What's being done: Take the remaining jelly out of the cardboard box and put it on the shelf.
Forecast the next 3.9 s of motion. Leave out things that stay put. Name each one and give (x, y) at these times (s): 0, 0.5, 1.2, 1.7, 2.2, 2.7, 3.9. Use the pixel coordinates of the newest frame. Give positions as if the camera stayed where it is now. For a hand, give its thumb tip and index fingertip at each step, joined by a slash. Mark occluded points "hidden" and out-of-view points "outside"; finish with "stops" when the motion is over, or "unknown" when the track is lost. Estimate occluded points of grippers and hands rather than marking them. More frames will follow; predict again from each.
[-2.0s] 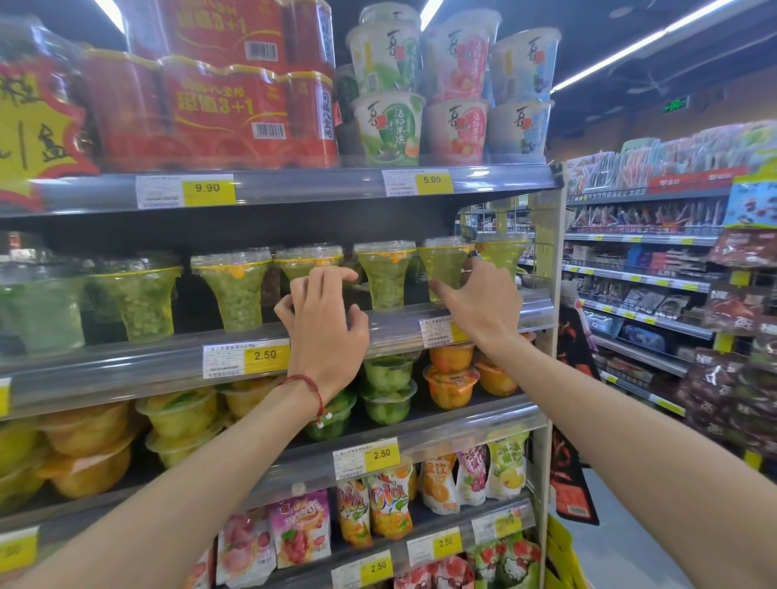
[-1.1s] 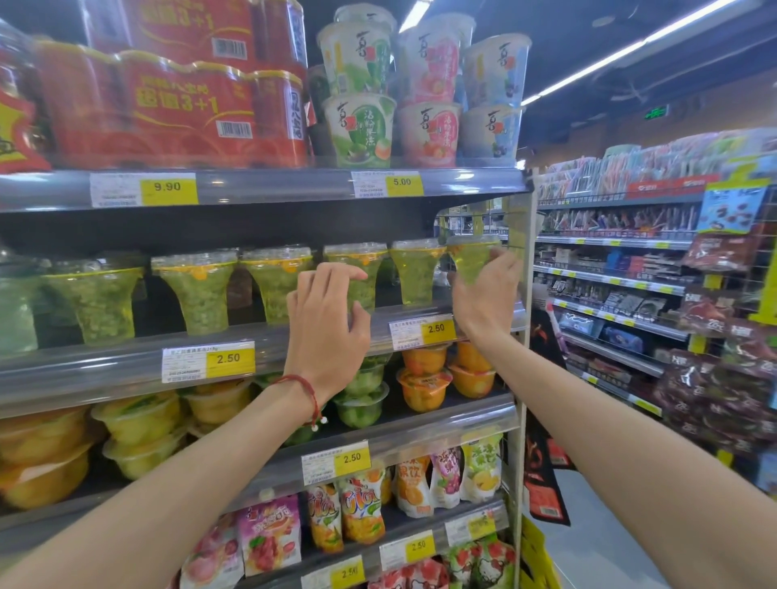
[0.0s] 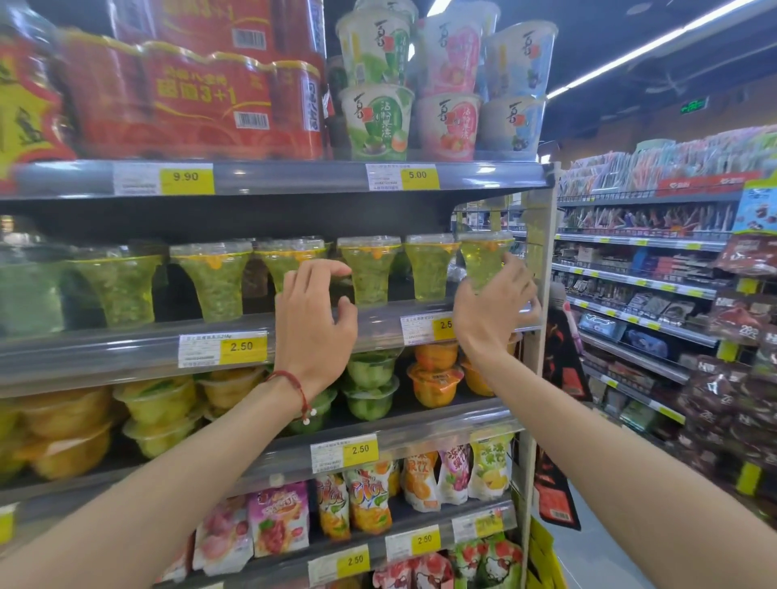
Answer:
tall yellow-green jelly cup: (121, 287) (121, 287) (102, 282) (106, 280) (111, 278) (112, 279) (101, 282)
left hand: (342, 298)/(348, 275) (143, 330)/(142, 300) (27, 308)/outside (18, 306)/outside (22, 304)/outside (31, 302)/outside (27, 301)/outside
right hand: (469, 279)/(502, 254) (250, 314)/(254, 274) (115, 299)/(132, 311) (102, 293)/(126, 303) (97, 293)/(135, 302) (97, 298)/(130, 305) (88, 297)/(126, 309)

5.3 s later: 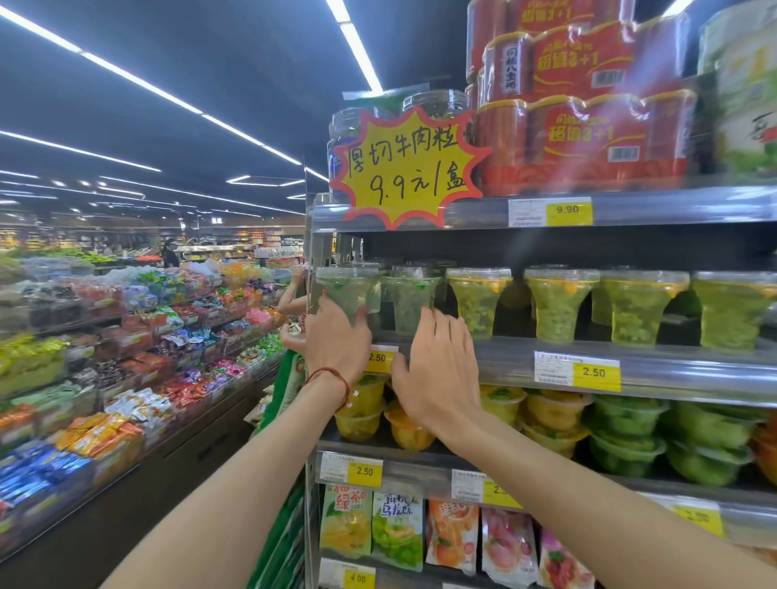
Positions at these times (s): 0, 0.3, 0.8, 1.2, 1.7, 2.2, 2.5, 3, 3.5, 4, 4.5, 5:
left hand: (361, 301)/(345, 312) (357, 302)/(341, 313) (350, 342)/(330, 317) (355, 434)/(328, 401) (385, 399)/(345, 381) (377, 391)/(346, 378) (376, 387)/(345, 374) (367, 414)/(321, 400) (479, 461)/(450, 425) (528, 414)/(464, 386) (518, 409)/(466, 387) (515, 409)/(458, 382)
right hand: (402, 350)/(427, 310) (401, 351)/(427, 308) (405, 400)/(411, 355) (411, 458)/(416, 416) (409, 437)/(450, 391) (398, 422)/(445, 380) (398, 423)/(441, 382) (411, 452)/(448, 398) (526, 478)/(540, 440) (551, 454)/(594, 406) (540, 433)/(577, 396) (546, 445)/(588, 400)

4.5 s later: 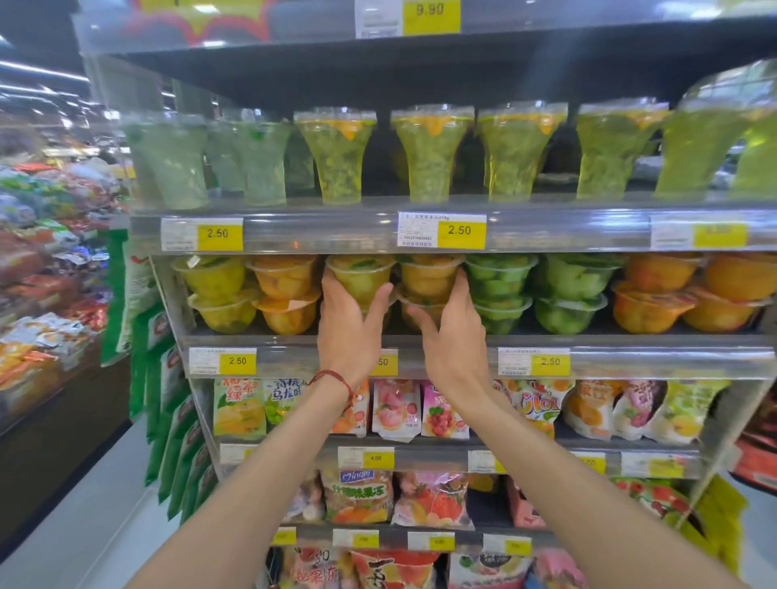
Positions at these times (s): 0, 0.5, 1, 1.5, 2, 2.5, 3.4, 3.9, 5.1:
left hand: (388, 279)/(340, 263) (385, 279)/(333, 259) (438, 337)/(406, 312) (536, 305)/(468, 269) (526, 280)/(475, 278) (534, 279)/(472, 274) (658, 328)/(635, 294) (726, 291)/(632, 258) (701, 275)/(627, 251)
right hand: (412, 302)/(454, 262) (416, 313)/(461, 264) (517, 337)/(533, 304) (551, 307)/(614, 264) (556, 305)/(608, 258) (557, 313)/(607, 261) (706, 320)/(719, 297) (722, 289)/outside (720, 279)/(761, 257)

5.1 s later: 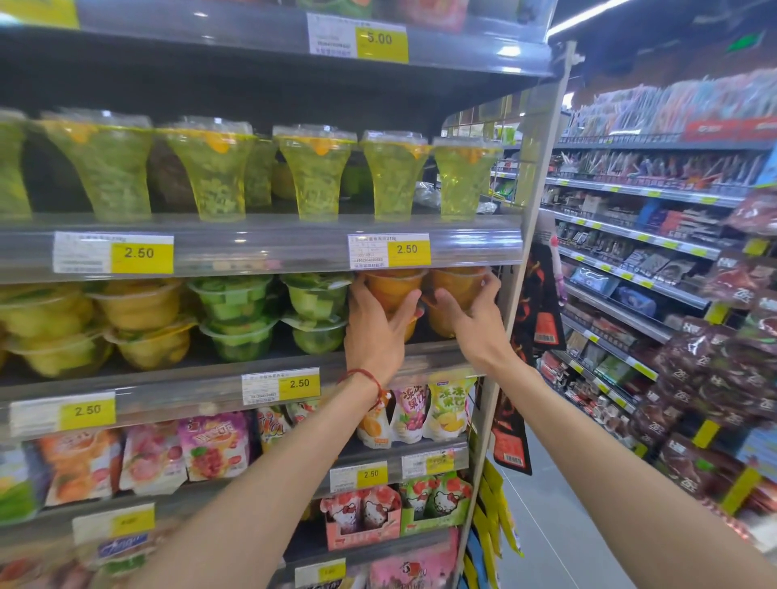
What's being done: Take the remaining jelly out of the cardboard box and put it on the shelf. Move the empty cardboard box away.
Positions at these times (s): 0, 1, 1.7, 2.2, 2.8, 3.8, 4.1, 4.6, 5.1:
stack of orange jelly bowls: (395, 301) (393, 301) (363, 327) hidden hidden hidden hidden hidden hidden
stack of orange jelly bowls: (456, 298) (455, 301) (423, 332) hidden hidden hidden hidden hidden hidden
left hand: (416, 289)/(368, 268) (417, 305)/(367, 275) (190, 562)/(204, 531) outside outside outside outside outside unknown
right hand: (439, 291)/(476, 270) (443, 311)/(483, 288) (254, 544)/(259, 518) outside outside outside outside outside outside

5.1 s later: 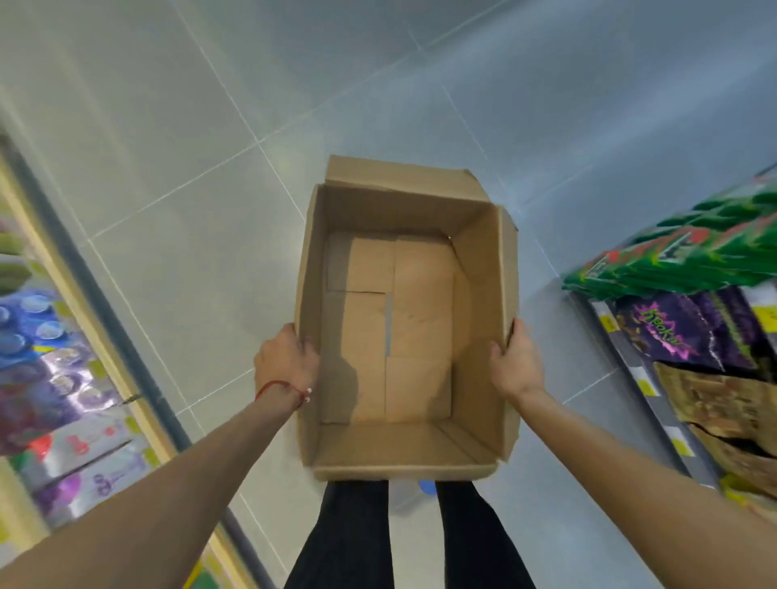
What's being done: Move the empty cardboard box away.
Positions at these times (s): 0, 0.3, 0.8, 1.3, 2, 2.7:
open cardboard box: (401, 325) (331, 265) (247, 12) outside outside outside
left hand: (301, 338)/(296, 348) (194, 262)/(189, 281) outside outside outside outside
right hand: (495, 346)/(504, 336) (427, 248)/(446, 211) outside outside outside outside

